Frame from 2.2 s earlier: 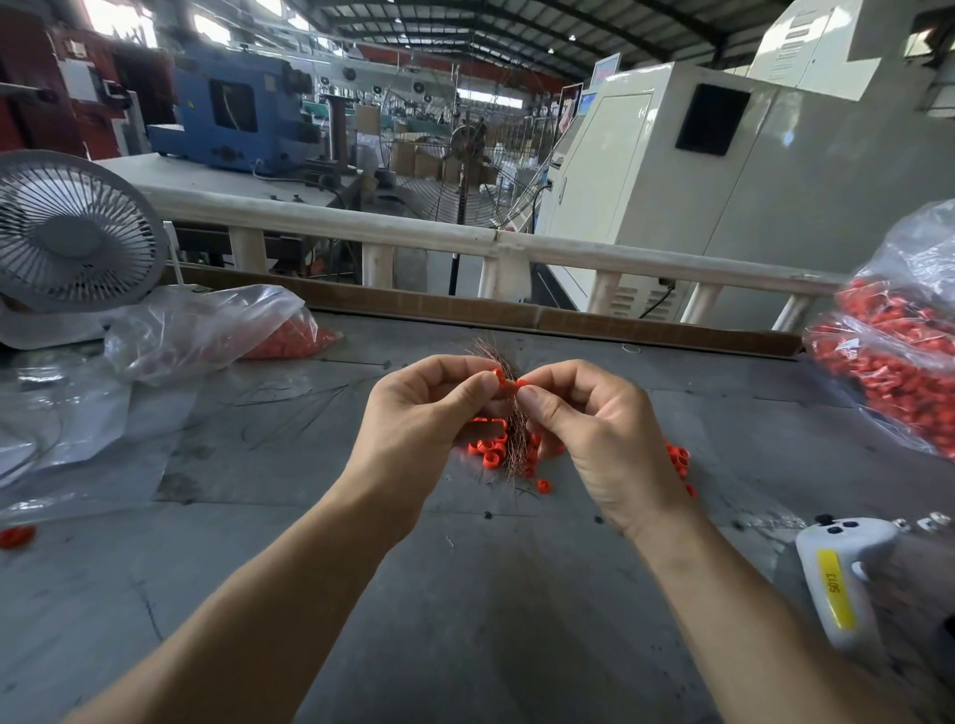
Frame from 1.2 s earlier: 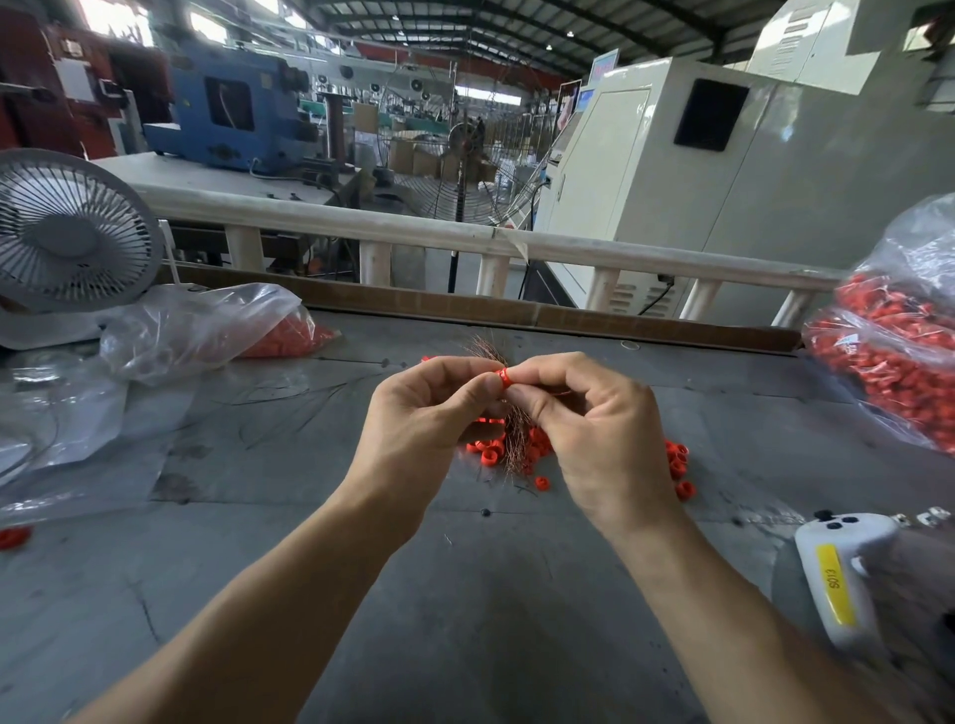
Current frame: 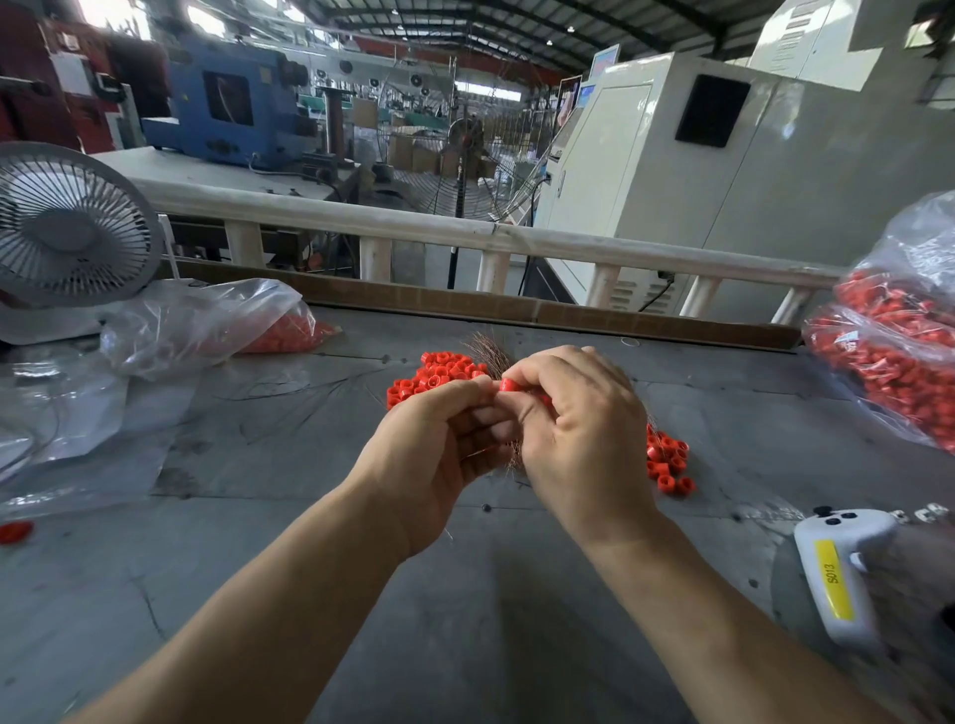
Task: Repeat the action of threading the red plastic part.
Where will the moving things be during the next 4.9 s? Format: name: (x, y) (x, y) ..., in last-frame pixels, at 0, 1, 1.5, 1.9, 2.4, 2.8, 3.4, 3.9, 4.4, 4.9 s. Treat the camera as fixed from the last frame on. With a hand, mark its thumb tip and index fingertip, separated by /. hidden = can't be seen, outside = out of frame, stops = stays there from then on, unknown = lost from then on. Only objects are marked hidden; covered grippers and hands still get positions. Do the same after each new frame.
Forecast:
red plastic cap: (507, 385) (483, 397) (480, 415) (516, 395) (643, 431) hidden hidden hidden hidden hidden
thin copper wire: hidden hidden hidden hidden hidden hidden hidden (603, 345) (561, 418) (534, 434)
left hand: (493, 386)/(502, 396) (471, 378)/(481, 388) (435, 369)/(445, 378) (415, 357)/(432, 358) (442, 405)/(468, 403) (479, 435)/(478, 446) (509, 436)/(490, 446) (455, 422)/(472, 399) (473, 431)/(470, 404) (477, 383)/(480, 359)
right hand: (518, 387)/(519, 388) (492, 403)/(481, 378) (491, 418)/(477, 404) (518, 400)/(511, 384) (652, 441)/(647, 447) (543, 439)/(546, 441) (511, 444)/(502, 433) (623, 322)/(614, 314) (565, 365)/(556, 364) (528, 379)/(507, 368)

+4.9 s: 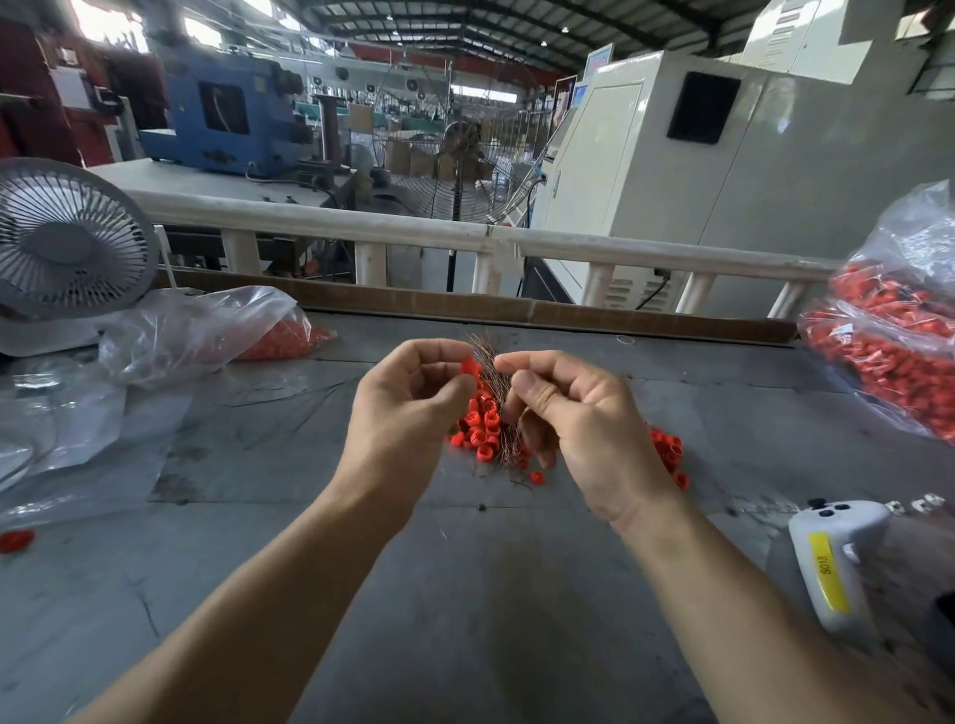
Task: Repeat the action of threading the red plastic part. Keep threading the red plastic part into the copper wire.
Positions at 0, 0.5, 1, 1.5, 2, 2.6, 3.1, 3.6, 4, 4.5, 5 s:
thin copper wire: (525, 433) (529, 454) (524, 454) (522, 450) (523, 454) (538, 445) (541, 445) (491, 393) hidden hidden hidden
red plastic cap: (470, 367) (489, 361) (486, 364) (486, 360) (487, 365) (496, 369) (493, 368) (472, 356) (470, 374) stops
left hand: (468, 384)/(470, 360) (487, 376)/(500, 348) (490, 383)/(503, 350) (480, 375)/(486, 354) (481, 379)/(489, 358) (476, 374)/(495, 358) (476, 376)/(496, 360) (457, 355)/(480, 357) (456, 373)/(475, 379) stops
right hand: (518, 379)/(497, 368) (517, 371)/(504, 372) (512, 371)/(501, 374) (511, 371)/(500, 373) (510, 374)/(500, 377) (512, 372)/(507, 378) (514, 373)/(504, 385) (500, 385)/(478, 386) (578, 429)/(574, 440) (527, 473)/(532, 473) (521, 468)/(536, 470)

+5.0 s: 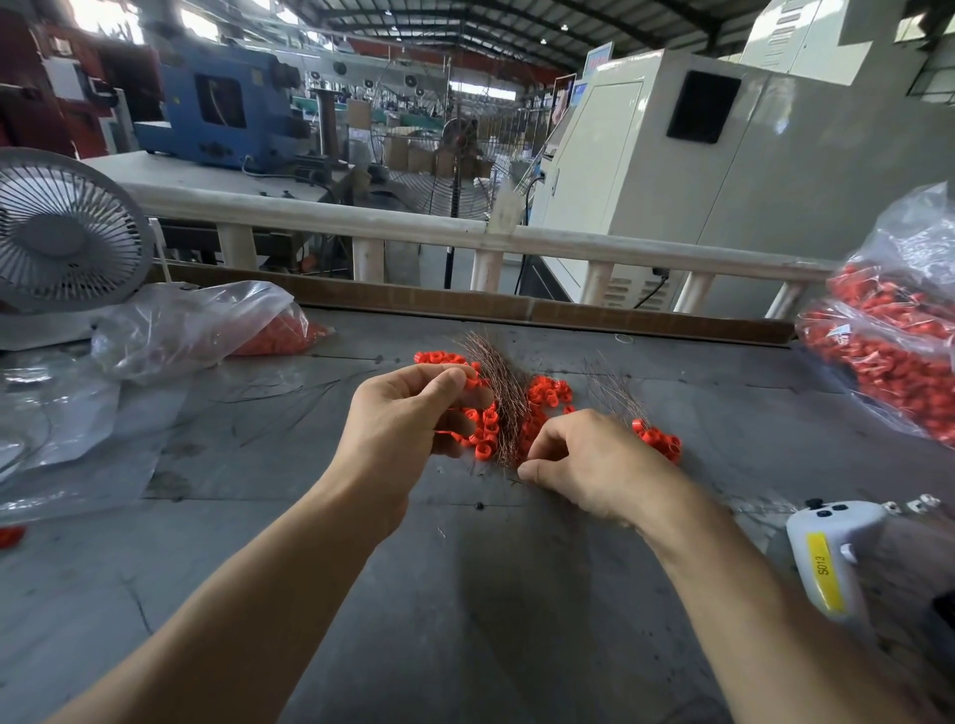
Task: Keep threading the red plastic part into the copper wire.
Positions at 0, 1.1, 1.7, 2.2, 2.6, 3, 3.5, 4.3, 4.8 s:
red plastic cap: (470, 378) (487, 391) (476, 370) (479, 363) (487, 369) (494, 374) (494, 377) (503, 385) (500, 387)
small red plastic plug: hidden (497, 391) (501, 383) (505, 373) (506, 366) (498, 373) (496, 377) (502, 385) (499, 387)
left hand: (456, 376)/(476, 382) (474, 387)/(491, 398) (461, 370)/(479, 374) (464, 365)/(479, 363) (472, 375)/(489, 368) (483, 381)/(501, 368) (482, 377)/(498, 376) (487, 387)/(503, 404) (486, 387)/(500, 403)
right hand: (519, 467)/(534, 468) (500, 388)/(496, 373) (497, 395)/(503, 373) (500, 386)/(505, 371) (507, 376)/(511, 364) (501, 386)/(498, 371) (491, 394)/(490, 371) (507, 388)/(509, 383) (495, 393)/(499, 386)

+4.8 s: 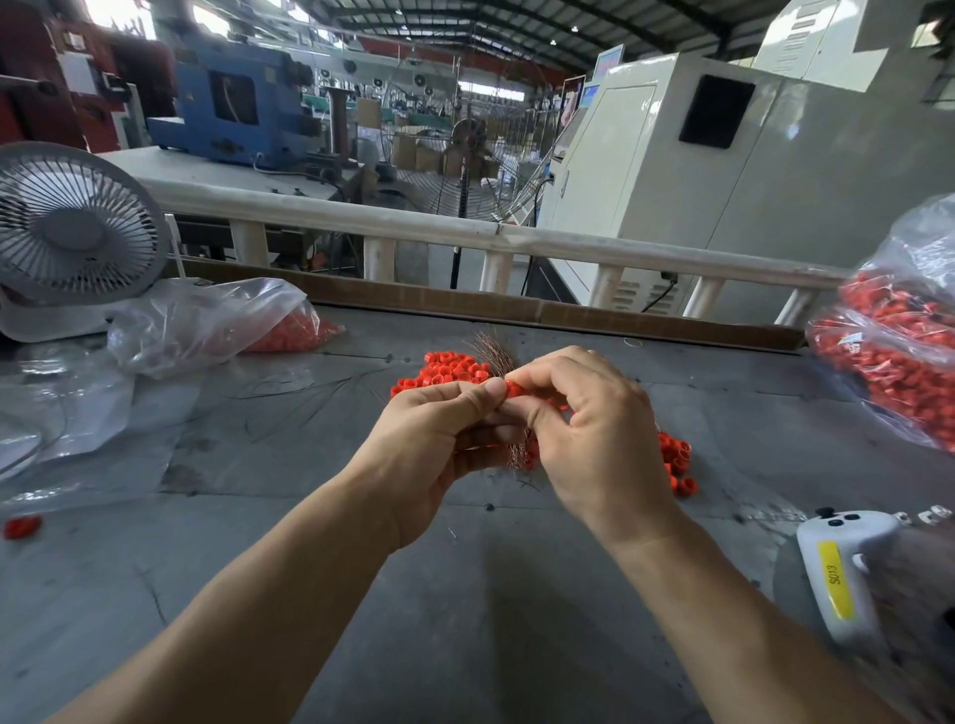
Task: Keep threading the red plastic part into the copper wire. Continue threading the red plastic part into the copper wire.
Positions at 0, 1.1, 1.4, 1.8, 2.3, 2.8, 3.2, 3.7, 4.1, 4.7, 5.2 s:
red plastic cap: (513, 390) (505, 391) (501, 393) (496, 394) (543, 386) (645, 432) hidden hidden hidden hidden hidden
small red plastic plug: (513, 390) (503, 392) (501, 393) (496, 394) (543, 386) hidden hidden hidden hidden hidden hidden
thin copper wire: hidden hidden hidden hidden hidden hidden hidden hidden hidden (538, 391) (609, 356)
left hand: (500, 389)/(513, 405) (490, 393)/(502, 391) (487, 399)/(485, 387) (480, 381)/(482, 374) (462, 384)/(475, 382) (467, 422)/(481, 429) (454, 424)/(462, 400) (455, 428)/(457, 396) (448, 424)/(433, 403) (439, 416)/(434, 415) (474, 403)/(487, 391)
right hand: (509, 395)/(513, 389) (507, 399)/(512, 396) (493, 403)/(497, 381) (500, 397)/(490, 373) (538, 394)/(535, 374) (637, 440)/(642, 428) (582, 429)/(552, 388) (541, 423)/(535, 397) (541, 412)/(537, 412) (558, 374)/(558, 375) (631, 330)/(629, 333)

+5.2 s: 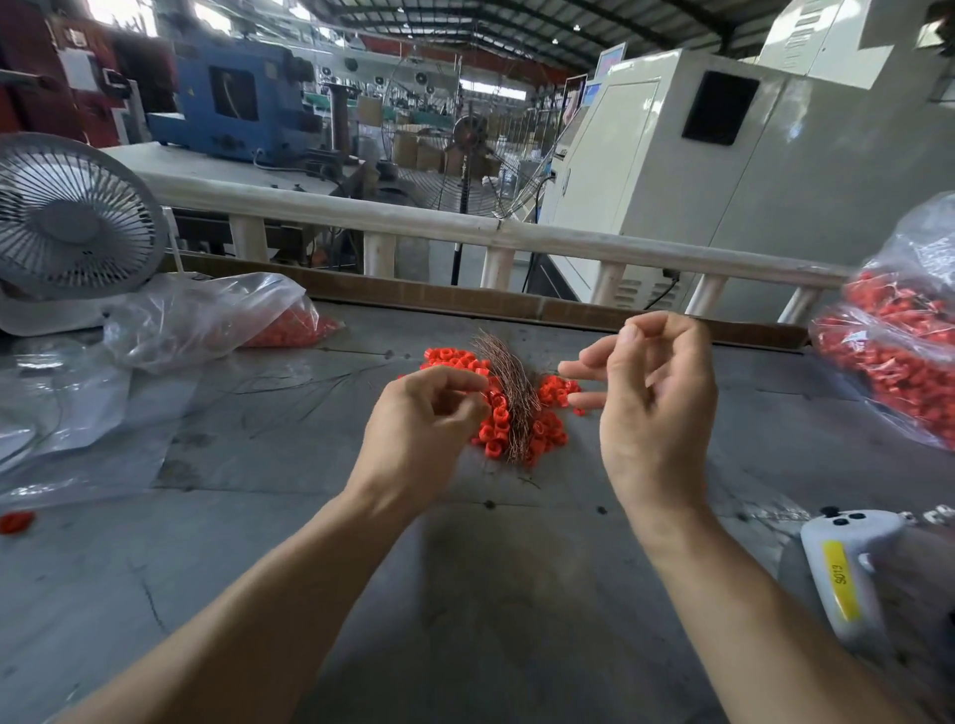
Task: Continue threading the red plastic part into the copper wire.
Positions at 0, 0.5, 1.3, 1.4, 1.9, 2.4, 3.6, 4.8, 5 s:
thin copper wire: (612, 351) (552, 391) (523, 427) (522, 428) (525, 431) (524, 428) (479, 400) hidden hidden
small red plastic plug: hidden hidden hidden hidden hidden hidden hidden (555, 395) (525, 391)
left hand: (474, 398)/(487, 387) (474, 383)/(493, 369) (486, 383)/(489, 365) (490, 384)/(489, 364) (494, 386)/(494, 366) (480, 378)/(496, 368) (465, 372)/(474, 371) (470, 378)/(481, 377) (475, 381)/(486, 379)
right hand: (634, 324)/(632, 328) (556, 357)/(548, 343) (511, 383)/(505, 381) (511, 383)/(507, 384) (507, 388)/(502, 392) (513, 389)/(510, 393) (581, 412)/(579, 422) (558, 398)/(555, 409) (530, 389)/(523, 401)

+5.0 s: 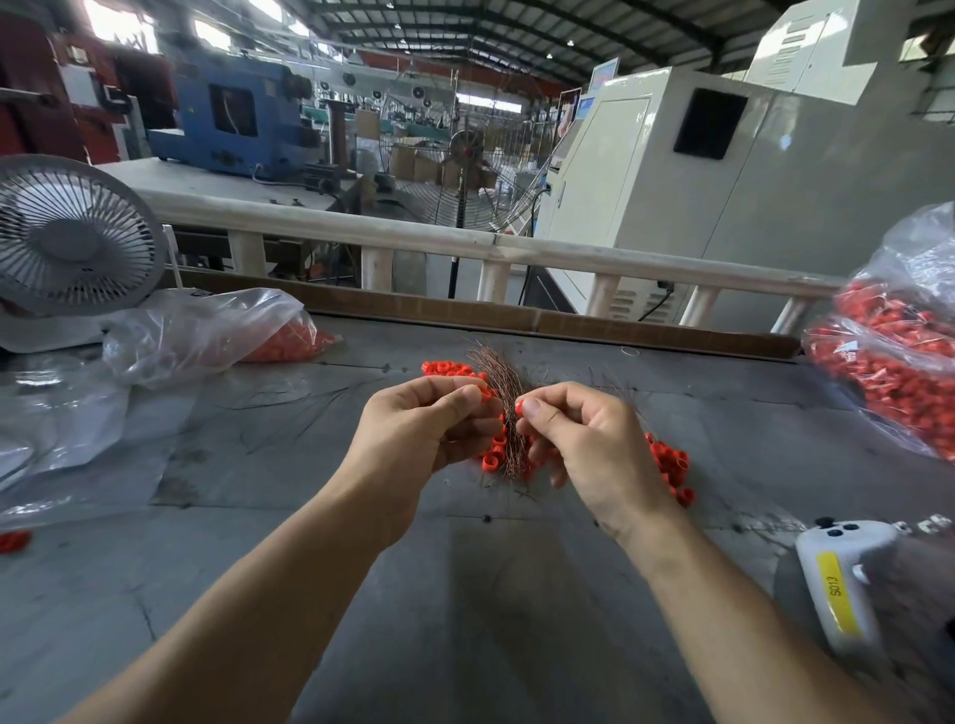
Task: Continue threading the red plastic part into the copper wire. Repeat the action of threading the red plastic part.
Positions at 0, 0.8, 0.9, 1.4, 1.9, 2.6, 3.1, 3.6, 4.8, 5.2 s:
thin copper wire: hidden hidden (512, 462) (512, 469) (513, 471) hidden hidden hidden (437, 382) (413, 375)
red plastic cap: (485, 393) (487, 390) (493, 392) (502, 390) (499, 388) (498, 393) (508, 398) (498, 395) (486, 430) (505, 438)
small red plastic plug: (521, 405) (514, 395) (520, 386) (510, 387) (503, 388) (499, 393) (508, 398) (498, 395) hidden hidden
left hand: (472, 395)/(482, 393) (476, 393)/(484, 388) (479, 396)/(489, 390) (493, 401)/(502, 389) (492, 396)/(503, 386) (487, 398)/(498, 393) (490, 400)/(508, 405) (482, 395)/(495, 401) (454, 384)/(420, 359) (403, 358)/(408, 353)
right hand: (526, 403)/(519, 415) (519, 400)/(515, 396) (523, 393)/(520, 389) (513, 397)/(512, 388) (513, 401)/(506, 384) (500, 409)/(498, 391) (516, 402)/(518, 399) (503, 404)/(504, 392) (477, 437)/(477, 417) (503, 446)/(498, 431)

